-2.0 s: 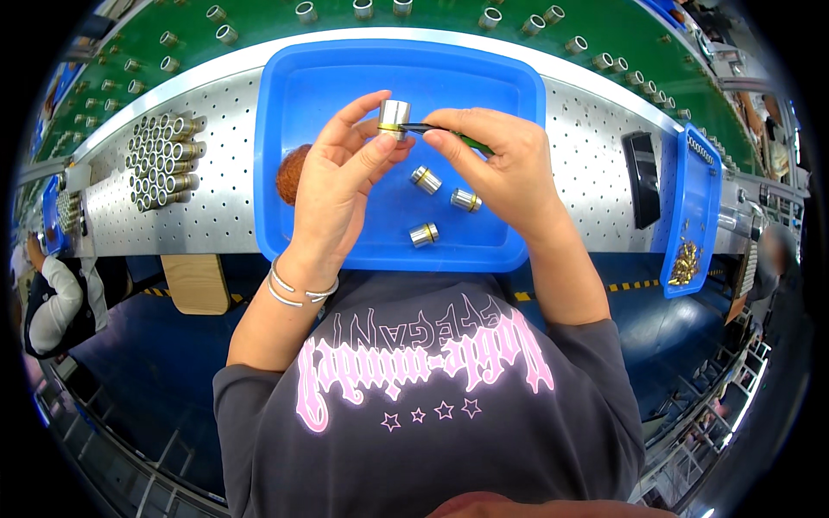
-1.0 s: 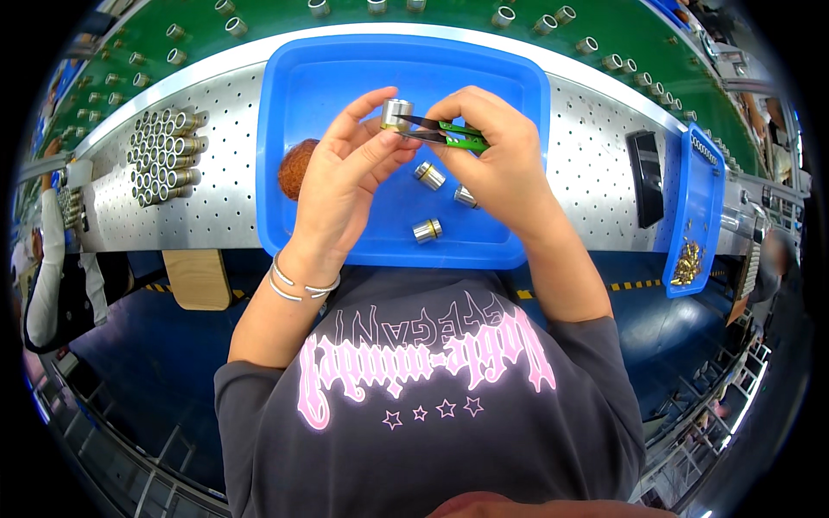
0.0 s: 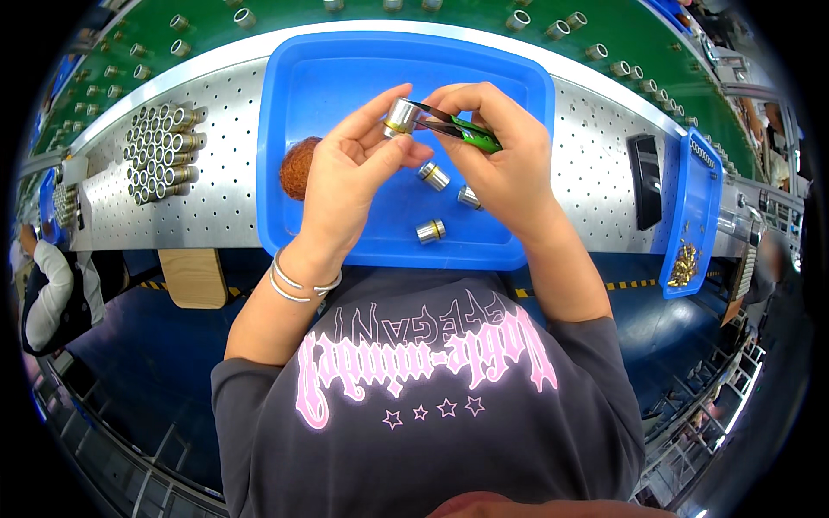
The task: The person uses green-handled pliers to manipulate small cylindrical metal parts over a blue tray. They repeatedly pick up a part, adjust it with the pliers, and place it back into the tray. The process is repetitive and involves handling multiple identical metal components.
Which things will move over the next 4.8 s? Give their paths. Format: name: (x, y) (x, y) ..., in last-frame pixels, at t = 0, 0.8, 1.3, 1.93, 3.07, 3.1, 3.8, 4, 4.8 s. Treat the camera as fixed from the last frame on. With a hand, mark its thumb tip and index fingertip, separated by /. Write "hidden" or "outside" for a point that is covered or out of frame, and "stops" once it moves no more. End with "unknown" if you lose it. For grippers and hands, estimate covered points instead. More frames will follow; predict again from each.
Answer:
green-handled snips: (456, 127) (468, 130) (466, 134) (527, 75) (481, 90) (483, 93) (505, 115) (496, 125) (469, 125)
cylindrical metal fitting with yellow ring: (402, 118) (394, 107) (405, 113) (344, 36) outside stops
cylindrical metal fitting with yellow ring: hidden hidden hidden hidden (436, 96) (435, 99) (411, 112) (408, 110) (433, 133)
left hand: (409, 139)/(407, 95) (398, 122)/(395, 85) (415, 135)/(405, 87) (319, 28)/(345, 36) (436, 115)/(442, 72) (434, 121)/(440, 77) (400, 120)/(409, 88) (404, 123)/(407, 89) (434, 156)/(427, 92)
right hand: (443, 128)/(444, 110) (443, 145)/(452, 112) (441, 139)/(442, 119) (494, 75)/(495, 68) (457, 90)/(452, 81) (452, 97)/(449, 85) (466, 127)/(463, 125) (455, 135)/(455, 131) (445, 137)/(454, 119)

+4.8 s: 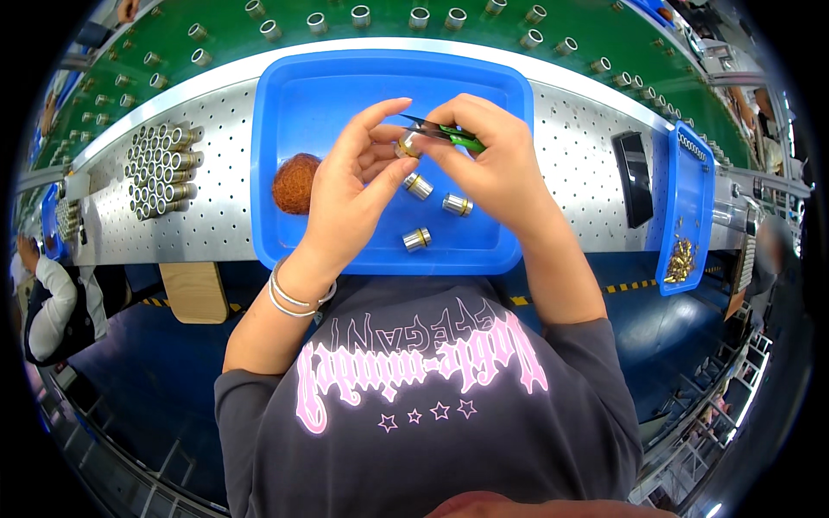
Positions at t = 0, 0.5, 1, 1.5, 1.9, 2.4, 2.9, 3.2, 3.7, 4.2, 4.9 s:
green-handled snips: (446, 133) (515, 95) (475, 132) (456, 142) (468, 103) (497, 78) (566, 95) (601, 78) (567, 22) (479, 96) (474, 123)
cylindrical metal fitting with yellow ring: (409, 144) (411, 141) (404, 137) (407, 135) (410, 141) (420, 149) (393, 130) (417, 223) (408, 218) stops
cylindrical metal fitting with yellow ring: (535, 14) (535, 14) (535, 14) (535, 14) (535, 14) (535, 14) (535, 14) (535, 14) (563, 22) (429, 113) (392, 133)
left hand: (414, 165)/(405, 105) (411, 159)/(407, 116) (393, 146)/(404, 115) (402, 148)/(404, 112) (412, 158)/(408, 116) (418, 167)/(413, 112) (394, 145)/(390, 109) (420, 194)/(425, 179) (392, 153)/(398, 140) (422, 143)/(420, 98) (383, 142)/(391, 113)
right hand: (423, 147)/(431, 129) (477, 98)/(459, 107) (439, 153)/(431, 129) (443, 149)/(437, 133) (425, 115)/(426, 116) (471, 69)/(469, 78) (541, 82)/(522, 71) (590, 58)/(574, 41) (565, 26)/(569, 23) (449, 114)/(445, 113) (429, 137)/(426, 133)

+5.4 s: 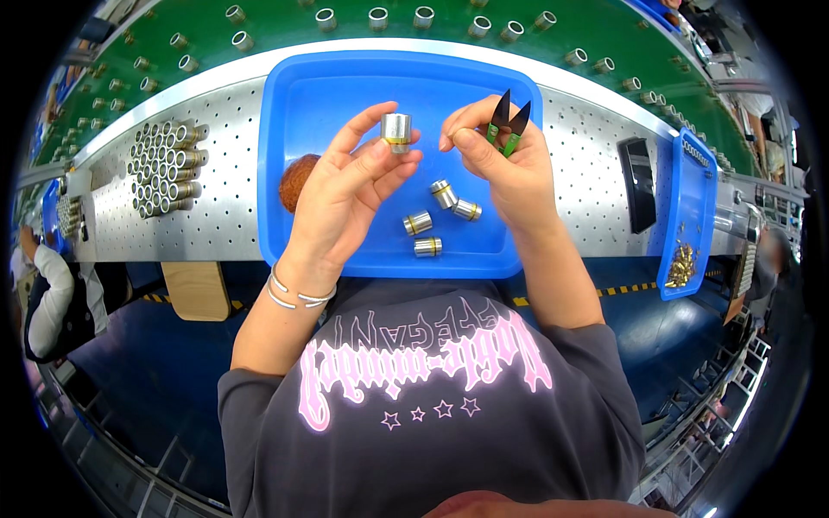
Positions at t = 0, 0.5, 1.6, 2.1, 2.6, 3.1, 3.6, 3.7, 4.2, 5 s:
green-handled snips: (504, 129) (502, 125) (577, 40) (560, 30) (471, 102) (444, 139) (501, 112) (498, 115) (496, 118) (491, 110)
cylindrical metal fitting with yellow ring: (396, 132) (397, 132) (469, 204) stops
cylindrical metal fitting with yellow ring: (545, 21) (545, 21) (545, 21) (522, 20) (426, 125) (418, 134) (407, 121) (405, 119) (396, 111) (432, 132)
left hand: (387, 144)/(393, 110) (403, 155)/(389, 108) (425, 166)/(434, 148) (418, 147)/(428, 124) (415, 146)/(411, 106) (414, 158)/(402, 107) (392, 137)/(399, 104) (388, 135)/(397, 101) (385, 124)/(389, 95) (419, 156)/(414, 96)
right hand: (457, 137)/(456, 131) (458, 130)/(458, 127) (564, 37)/(567, 32) (532, 29)/(532, 24) (438, 122)/(433, 115) (420, 144)/(415, 121) (450, 120)/(451, 117) (449, 123)/(450, 120) (447, 123)/(449, 122) (454, 125)/(446, 102)

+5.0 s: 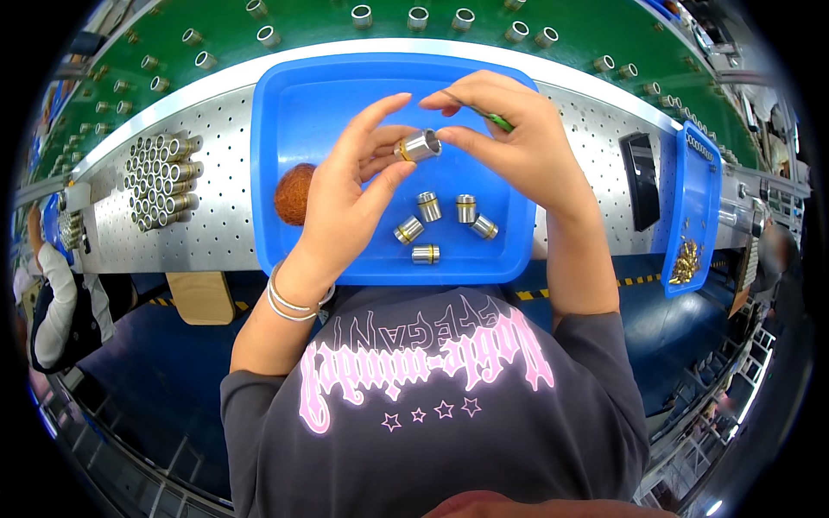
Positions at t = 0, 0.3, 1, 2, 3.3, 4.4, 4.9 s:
green-handled snips: (484, 114) (496, 108) (487, 78) (559, 76) (423, 129) (440, 134) (438, 130)
cylindrical metal fitting with yellow ring: (418, 146) (414, 143) (418, 146) (392, 127) (393, 135) (378, 121) (377, 118)
left hand: (411, 165)/(404, 102) (406, 159)/(408, 112) (413, 164)/(410, 114) (388, 149)/(389, 107) (391, 149)/(392, 103) (379, 138)/(369, 95) (373, 134)/(371, 95)
right hand: (447, 131)/(437, 107) (457, 131)/(458, 124) (441, 84)/(438, 91) (536, 50)/(505, 15) (424, 137)/(404, 115) (419, 140)/(421, 125) (412, 143)/(418, 120)

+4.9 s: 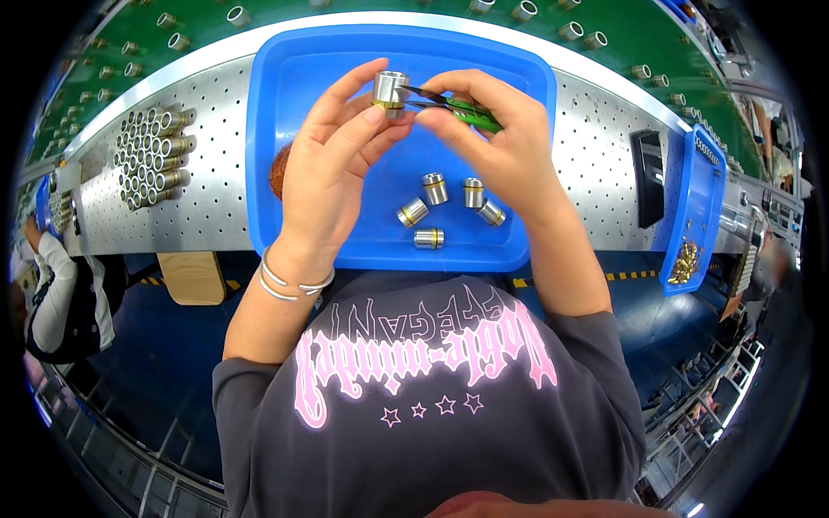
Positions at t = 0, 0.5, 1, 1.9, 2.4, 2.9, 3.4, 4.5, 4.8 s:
green-handled snips: (453, 107) (460, 106) (478, 96) (509, 88) (463, 115) (527, 79) (467, 118) (580, 64) (626, 32)
cylindrical metal fitting with yellow ring: (389, 91) (385, 95) (395, 97) (400, 100) (395, 96) (381, 86) (400, 98) (419, 16) outside
left hand: (384, 107)/(382, 66) (377, 102)/(384, 71) (393, 114)/(399, 73) (406, 117)/(408, 76) (407, 120)/(394, 70) (371, 98)/(384, 76) (403, 118)/(392, 73) (411, 14)/(407, 26) outside
right hand: (425, 119)/(432, 96) (433, 112)/(436, 99) (439, 102)/(441, 84) (474, 86)/(485, 63) (439, 122)/(445, 101) (517, 86)/(510, 65) (448, 125)/(449, 104) (553, 50)/(547, 44) (612, 26)/(614, 25)

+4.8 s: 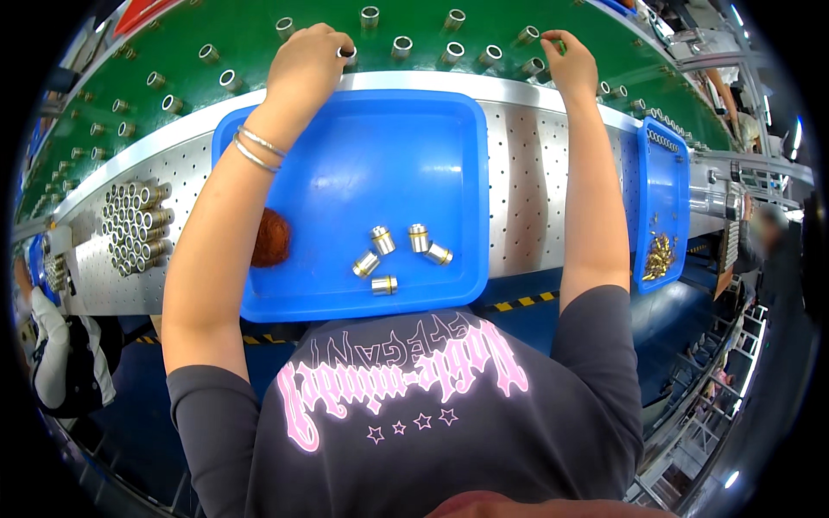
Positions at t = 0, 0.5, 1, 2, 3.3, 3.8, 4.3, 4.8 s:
green-handled snips: (560, 45) (502, 49) (398, 175) (452, 175) (437, 152) (479, 120) (508, 162) (509, 120)
cylindrical metal fitting with yellow ring: (527, 35) (455, 55) (359, 183) (341, 173) (371, 195) (378, 196) (349, 180) (355, 185)
left hand: (341, 56)/(343, 47) (378, 119)/(382, 93) (372, 200)/(358, 153) (333, 187)/(340, 147) (376, 211)/(368, 156) (378, 217)/(370, 158) (346, 193)/(347, 151) (355, 200)/(354, 157)
right hand: (544, 43)/(547, 41) (474, 53)/(471, 50) (372, 191)/(368, 168) (395, 185)/(399, 181) (396, 161)/(393, 172) (455, 104)/(437, 114) (468, 155)/(448, 158) (475, 101)/(439, 92)

